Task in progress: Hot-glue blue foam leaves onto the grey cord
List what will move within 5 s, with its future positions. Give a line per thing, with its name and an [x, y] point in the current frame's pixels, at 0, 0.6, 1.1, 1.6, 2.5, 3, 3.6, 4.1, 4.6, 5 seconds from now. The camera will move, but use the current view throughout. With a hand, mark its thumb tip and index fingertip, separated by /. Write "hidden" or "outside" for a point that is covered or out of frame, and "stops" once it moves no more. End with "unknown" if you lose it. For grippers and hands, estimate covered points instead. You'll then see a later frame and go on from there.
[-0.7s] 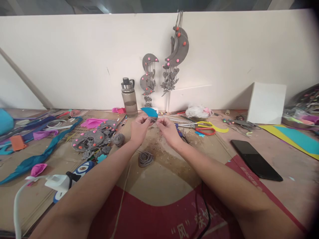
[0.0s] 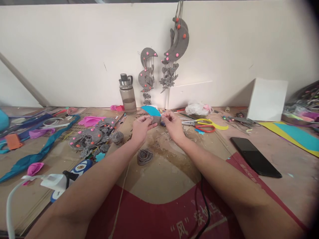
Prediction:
blue foam crescent partly wrapped in grey cord: [153, 113] [153, 115] [153, 117] [153, 119] [157, 125] [159, 124] [160, 124] [159, 124] [165, 121] [164, 122]
left hand: [154, 117]/[153, 119] [153, 119]/[152, 120] [152, 120]/[152, 120] [151, 123]/[151, 122] [156, 128]/[156, 128] [157, 128]/[157, 126] [160, 127]/[161, 127] [160, 127]/[161, 127] [153, 122]/[153, 124] [152, 123]/[151, 124]
right hand: [163, 117]/[163, 118] [161, 117]/[161, 120] [160, 118]/[160, 121] [160, 122]/[160, 125] [165, 130]/[164, 132] [166, 128]/[166, 130] [166, 127]/[167, 129] [165, 127]/[167, 130] [172, 123]/[173, 126] [170, 125]/[171, 126]

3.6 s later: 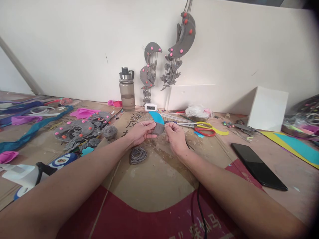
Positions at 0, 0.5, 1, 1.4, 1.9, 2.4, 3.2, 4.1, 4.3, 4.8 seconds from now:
blue foam crescent partly wrapped in grey cord: [158, 121] [157, 121] [164, 118] [162, 120] [162, 120] stops
left hand: [157, 125]/[158, 125] [158, 124]/[159, 125] [151, 119]/[150, 121] [150, 120]/[149, 121] [150, 120]/[148, 122] [149, 121]/[145, 121] [148, 117]/[144, 120] [151, 120]/[147, 121] [149, 121]/[146, 121] [146, 121]/[143, 121]
right hand: [164, 125]/[165, 128] [164, 125]/[165, 128] [171, 122]/[171, 125] [169, 123]/[169, 125] [169, 123]/[169, 126] stops

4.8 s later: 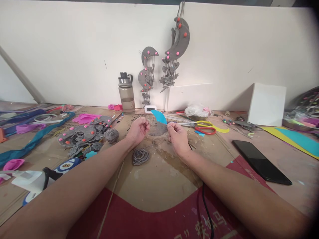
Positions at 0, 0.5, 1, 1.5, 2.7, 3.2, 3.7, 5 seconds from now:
blue foam crescent partly wrapped in grey cord: [160, 122] [159, 122] [159, 123] [159, 123] [159, 122] [161, 119] [163, 118] [168, 120]
left hand: [147, 123]/[144, 123] [145, 125]/[141, 124] [145, 124]/[141, 123] [148, 120]/[144, 122] [147, 117]/[146, 123] [161, 125]/[160, 126] [166, 131]/[161, 126] [163, 122]/[162, 123]
right hand: [168, 125]/[168, 128] [167, 125]/[168, 128] [167, 126]/[167, 129] [167, 125]/[167, 129] [167, 125]/[167, 128] [168, 123]/[168, 126] [169, 124]/[169, 126] [167, 126]/[162, 123]

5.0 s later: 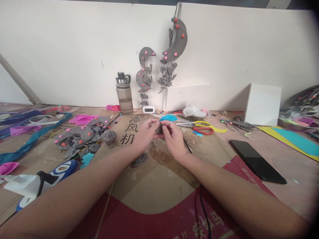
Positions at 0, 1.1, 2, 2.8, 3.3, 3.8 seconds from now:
blue foam crescent partly wrapped in grey cord: [166, 121] [143, 114] [145, 114] [147, 117] [150, 115] [150, 116]
blue hot glue gun: hidden [170, 128] [169, 127] [166, 120] [164, 122] [164, 122]
left hand: [161, 123]/[160, 124] [139, 115]/[139, 116] [139, 115]/[139, 117] [144, 117]/[144, 118] stops
right hand: [165, 127]/[160, 124] [144, 149]/[139, 151] [171, 132]/[175, 132] [163, 129]/[162, 120] [161, 129]/[161, 121] [161, 130]/[161, 122]

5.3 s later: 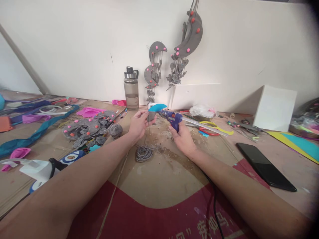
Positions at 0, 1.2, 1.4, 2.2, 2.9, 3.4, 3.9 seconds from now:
blue foam crescent partly wrapped in grey cord: [155, 110] [164, 114] [169, 115] stops
blue hot glue gun: [173, 119] [184, 127] [184, 127] hidden hidden hidden hidden
left hand: [150, 111]/[149, 113] [160, 117]/[160, 113] [163, 117]/[162, 115] [167, 119]/[165, 119] [164, 117]/[162, 118] stops
right hand: [170, 127]/[171, 118] [161, 124]/[165, 120] [164, 121]/[167, 120] [169, 121]/[168, 122] [168, 122]/[167, 123] [174, 118]/[174, 122] [175, 118]/[175, 122]

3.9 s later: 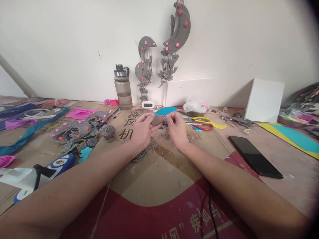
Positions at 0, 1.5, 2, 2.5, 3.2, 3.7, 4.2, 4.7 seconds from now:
blue foam crescent partly wrapped in grey cord: [162, 114] [163, 114] [162, 115] [162, 115] [161, 116] [157, 113] [156, 113] [145, 108]
left hand: [156, 115]/[154, 117] [155, 116]/[157, 116] [155, 117]/[157, 117] [155, 116]/[156, 117] [161, 123]/[158, 123] [157, 120]/[155, 122] [159, 119]/[157, 119] [149, 111]/[147, 115]

